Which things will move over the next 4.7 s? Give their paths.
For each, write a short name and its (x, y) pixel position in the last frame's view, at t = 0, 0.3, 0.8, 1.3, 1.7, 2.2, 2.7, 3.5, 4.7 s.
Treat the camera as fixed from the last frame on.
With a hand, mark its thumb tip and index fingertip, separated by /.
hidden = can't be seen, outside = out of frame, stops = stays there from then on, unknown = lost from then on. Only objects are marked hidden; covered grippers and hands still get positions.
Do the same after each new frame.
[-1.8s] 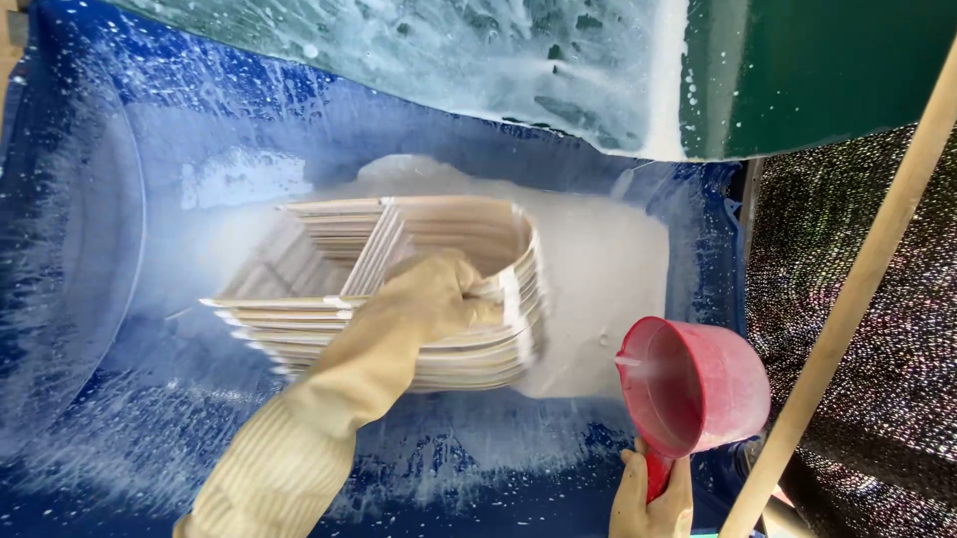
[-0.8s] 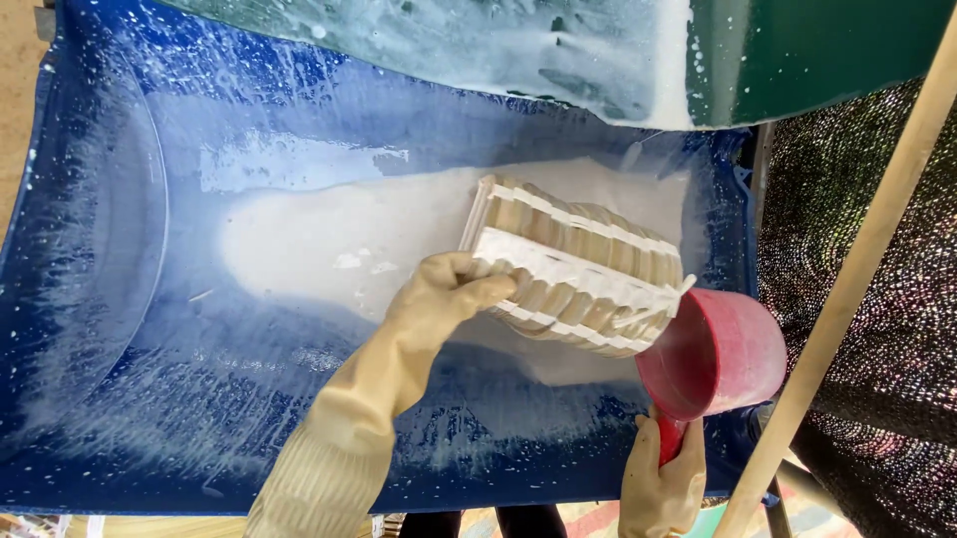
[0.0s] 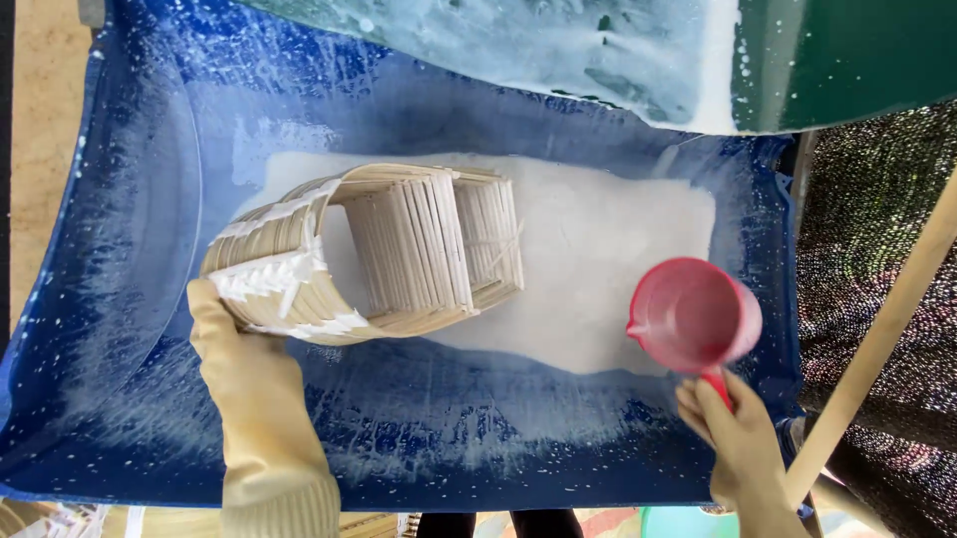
bundle of curved bamboo frames with white ties: (363, 254) (364, 273) (366, 277) (362, 278) (370, 275) (369, 283) (367, 282) stops
pink plastic scoop with red handle: (694, 315) (677, 280) (592, 276) (531, 217) (567, 171) (616, 293) (527, 207) (646, 235) (500, 205)
left hand: (270, 310)/(229, 289) (193, 309)/(226, 299) (197, 310)/(232, 301) (199, 312)/(228, 309) (202, 316)/(233, 308) (202, 316)/(230, 313) (201, 316)/(231, 308) (200, 317)/(229, 313) (204, 312)/(229, 301)
right hand: (703, 386)/(700, 372) (655, 327)/(679, 314) (636, 340)/(616, 334) (561, 323)/(575, 272) (578, 273)/(606, 228) (632, 324)/(628, 326) (556, 292)/(555, 260) (632, 293)/(659, 268) (542, 319)/(560, 259)

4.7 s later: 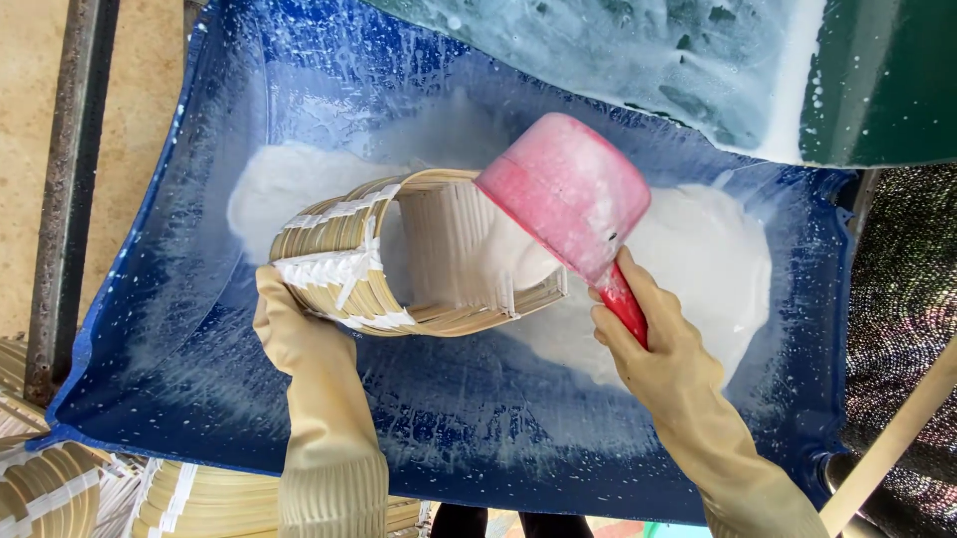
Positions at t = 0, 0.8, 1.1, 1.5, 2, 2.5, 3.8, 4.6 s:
bundle of curved bamboo frames with white ties: (416, 254) (490, 235) (497, 210) (484, 250) (505, 226) (496, 219) (405, 245) (581, 52)
pink plastic scoop with red handle: (565, 194) (678, 294) (780, 240) (754, 152) (748, 168) (755, 173) (604, 276) (604, 276)
left hand: (269, 269)/(292, 262) (382, 308)/(395, 288) (403, 314)/(418, 302) (444, 321)/(464, 271) (441, 315)/(453, 287) (422, 311)/(434, 287) (304, 279)/(292, 233) (240, 318)/(248, 283)
right hand: (596, 315)/(622, 256) (713, 343)/(709, 346) (848, 351)/(798, 334) (881, 297)/(822, 249) (828, 313)/(823, 248) (741, 288)/(785, 236) (499, 279)/(498, 264) (628, 69)/(709, 3)

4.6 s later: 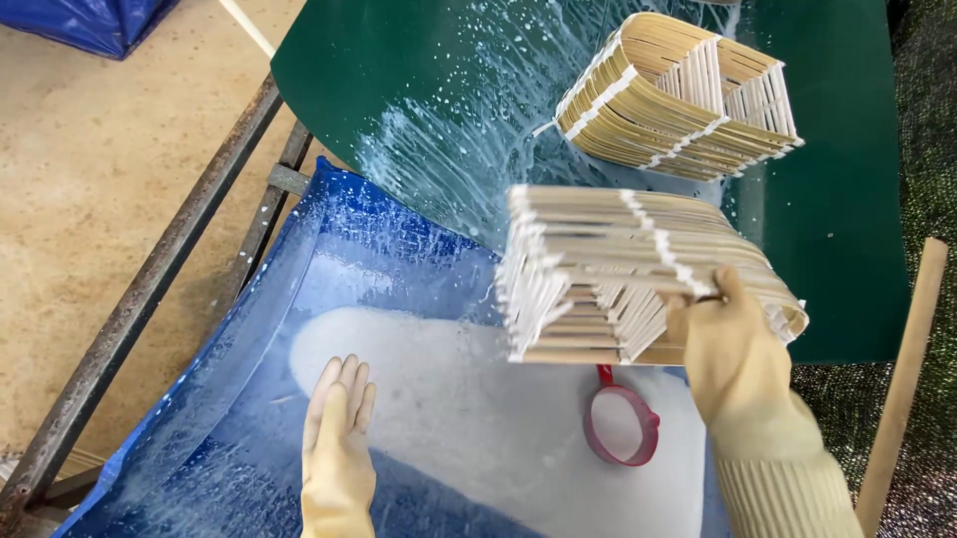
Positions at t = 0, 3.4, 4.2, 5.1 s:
bundle of curved bamboo frames with white ties: (636, 276) (756, 111) (765, 40) outside
long flat wooden stick: (902, 386) (743, 385) (686, 318) (661, 275)
bundle of curved bamboo frames with white ties: (676, 97) (798, 3) hidden hidden
left hand: (334, 391)/(338, 363) (366, 388)/(374, 366) (372, 397)/(380, 369) (342, 412)/(347, 388)
right hand: (667, 297)/(718, 274) outside/(685, 525) (649, 343)/(632, 334) (636, 300)/(620, 290)

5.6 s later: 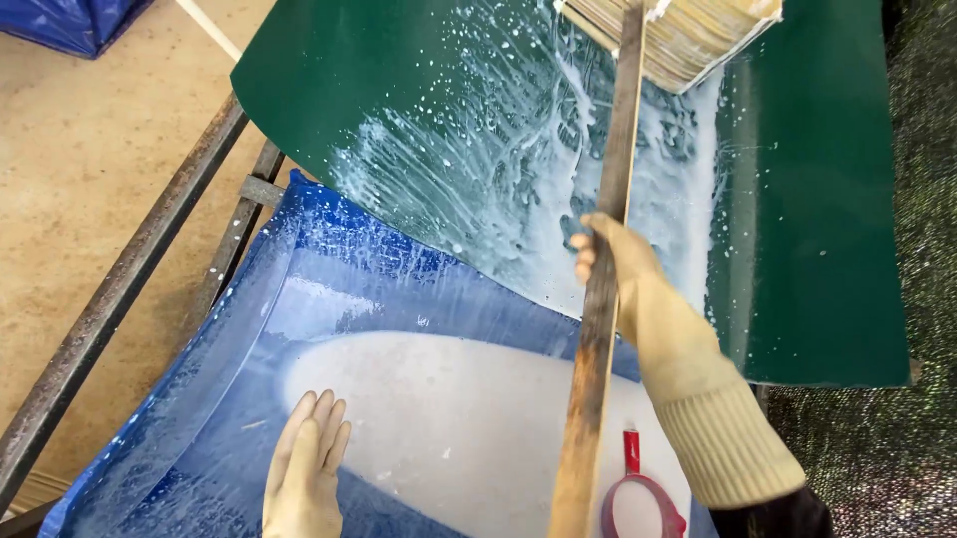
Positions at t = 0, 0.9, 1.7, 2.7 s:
bundle of curved bamboo frames with white ties: (680, 33) (678, 54) (707, 26) hidden
long flat wooden stick: (603, 276) (568, 324) (642, 286) (695, 99)
left hand: (305, 427)/(311, 401) (488, 508)/(504, 472) (415, 424)/(422, 400) (362, 432)/(369, 410)
right hand: (594, 218)/(583, 224) (487, 483)/(487, 455) (599, 428)/(605, 404) (686, 184)/(678, 187)

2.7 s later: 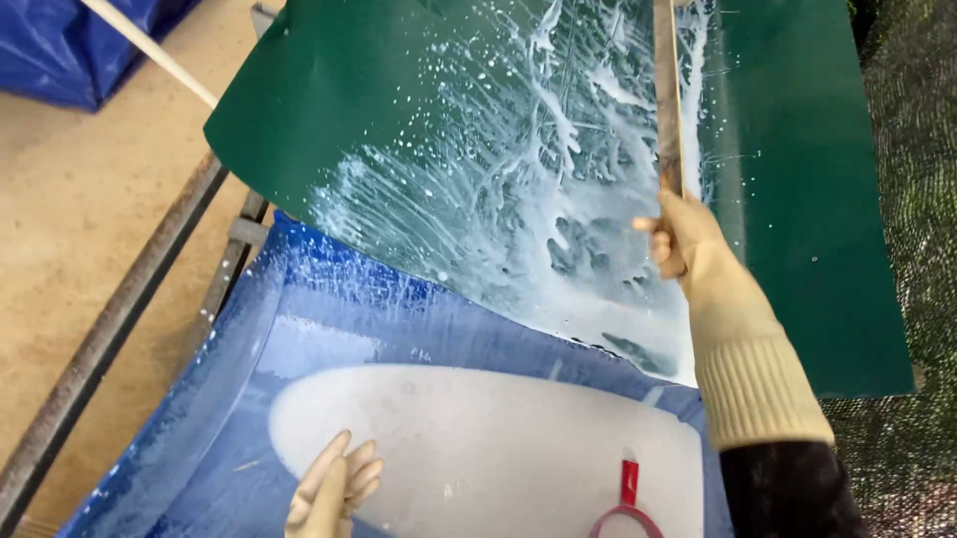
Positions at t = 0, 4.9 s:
long flat wooden stick: (668, 105) outside
right hand: (665, 195)/(659, 197) outside

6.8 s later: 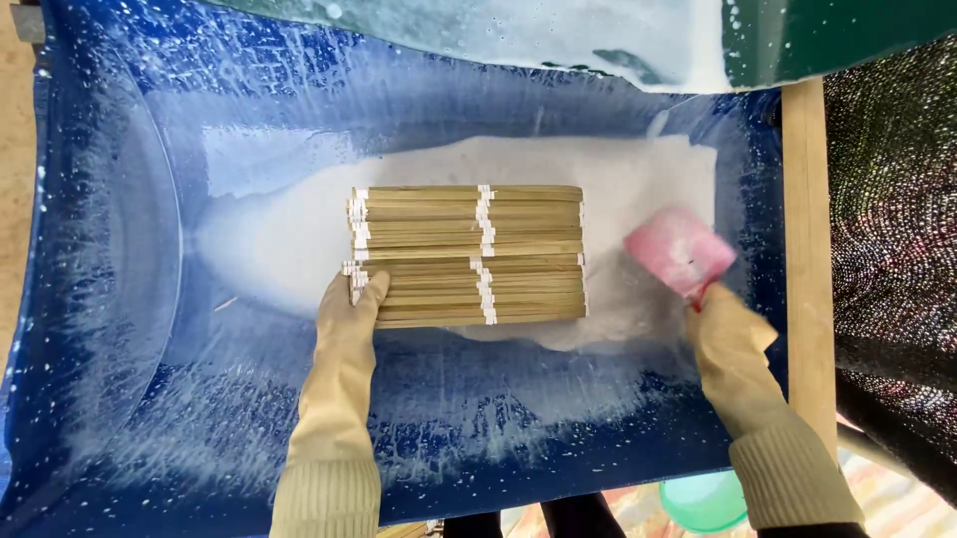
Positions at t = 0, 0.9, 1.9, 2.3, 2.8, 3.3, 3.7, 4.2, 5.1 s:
pink plastic scoop with red handle: (679, 253) (706, 329) (729, 336) (741, 338) (837, 377) (772, 347) (763, 332) (756, 330) (756, 328)
bundle of curved bamboo frames with white ties: (467, 256) (597, 228) (605, 259) (589, 272) (598, 309) (428, 188) (412, 235) (515, 212) (606, 222)
left hand: (383, 276)/(370, 265) (520, 269)/(511, 259) (510, 283)/(514, 227) (539, 325)/(548, 304) (577, 332)/(572, 328) (359, 251)/(341, 220) (278, 272)/(296, 283) (428, 222)/(421, 238) (486, 228)/(481, 164)
right hand: (681, 317)/(699, 309) (665, 399)/(701, 380) (667, 396)/(704, 379) (670, 396)/(702, 379) (713, 408)/(734, 391) (687, 395)/(714, 376) (683, 384)/(703, 368) stops

